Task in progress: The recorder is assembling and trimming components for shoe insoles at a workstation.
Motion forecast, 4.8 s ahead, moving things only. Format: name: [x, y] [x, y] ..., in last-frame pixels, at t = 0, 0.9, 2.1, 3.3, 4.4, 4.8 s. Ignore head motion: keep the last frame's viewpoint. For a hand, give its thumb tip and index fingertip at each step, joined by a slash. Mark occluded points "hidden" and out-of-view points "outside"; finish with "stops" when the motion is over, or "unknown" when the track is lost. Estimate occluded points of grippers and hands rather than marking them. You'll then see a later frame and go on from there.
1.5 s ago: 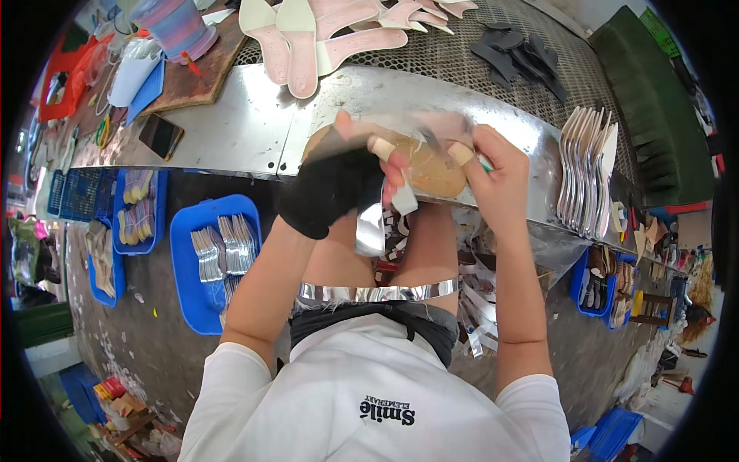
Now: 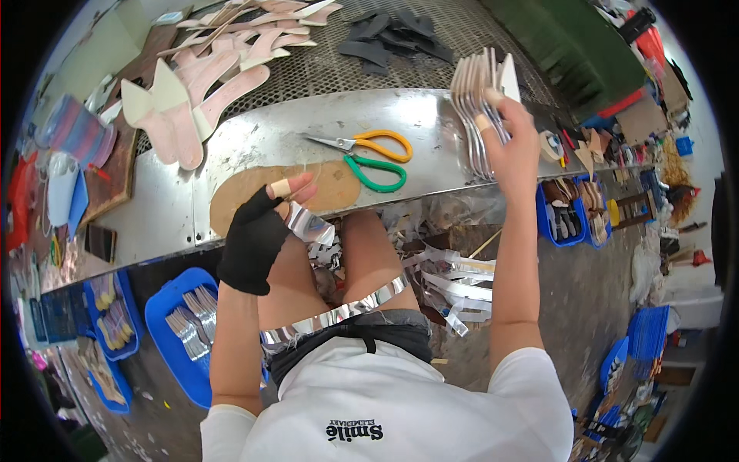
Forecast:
pink and cream pointed insole: [177, 113] [174, 102] [225, 182] [225, 182] [229, 207] [223, 204]
shiny silver trim strip: [309, 224] [206, 235] [299, 240] [248, 268] [256, 181] [245, 181]
left hand: [288, 217]/[301, 180] [178, 156]/[184, 155] [278, 240]/[300, 243] [141, 184]/[162, 183] [239, 201]/[230, 186] [235, 191]/[223, 174]
right hand: [482, 121]/[493, 100] [192, 153]/[208, 120] [293, 234]/[280, 242] [356, 298]/[354, 284] [261, 176]/[260, 169] [270, 179]/[257, 172]

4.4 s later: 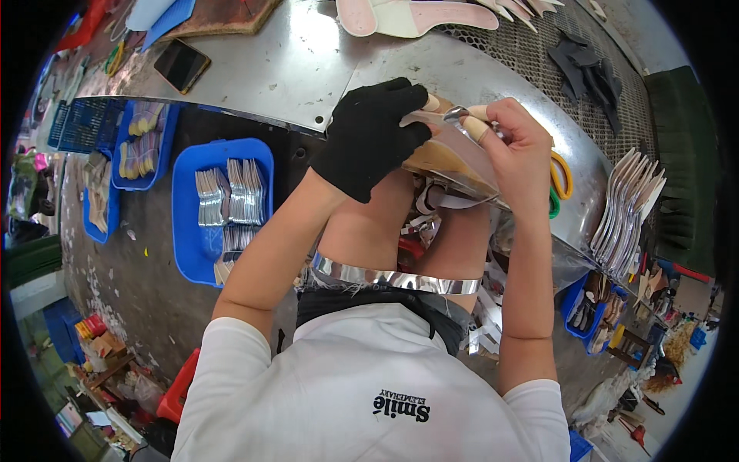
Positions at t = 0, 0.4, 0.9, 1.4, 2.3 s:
pink and cream pointed insole: [445, 136] [444, 129] [455, 131] [472, 135] [510, 167]
shiny silver trim strip: [464, 125] [455, 116] [458, 120] [475, 125] [510, 162]
left hand: [431, 129]/[431, 105] [435, 116]/[438, 89] [434, 112]/[457, 100] [446, 125]/[469, 110] [491, 158]/[494, 144]
right hand: [473, 124]/[474, 115] [478, 133]/[475, 118] [465, 123]/[471, 116] [488, 144]/[493, 133] [520, 176]/[525, 172]

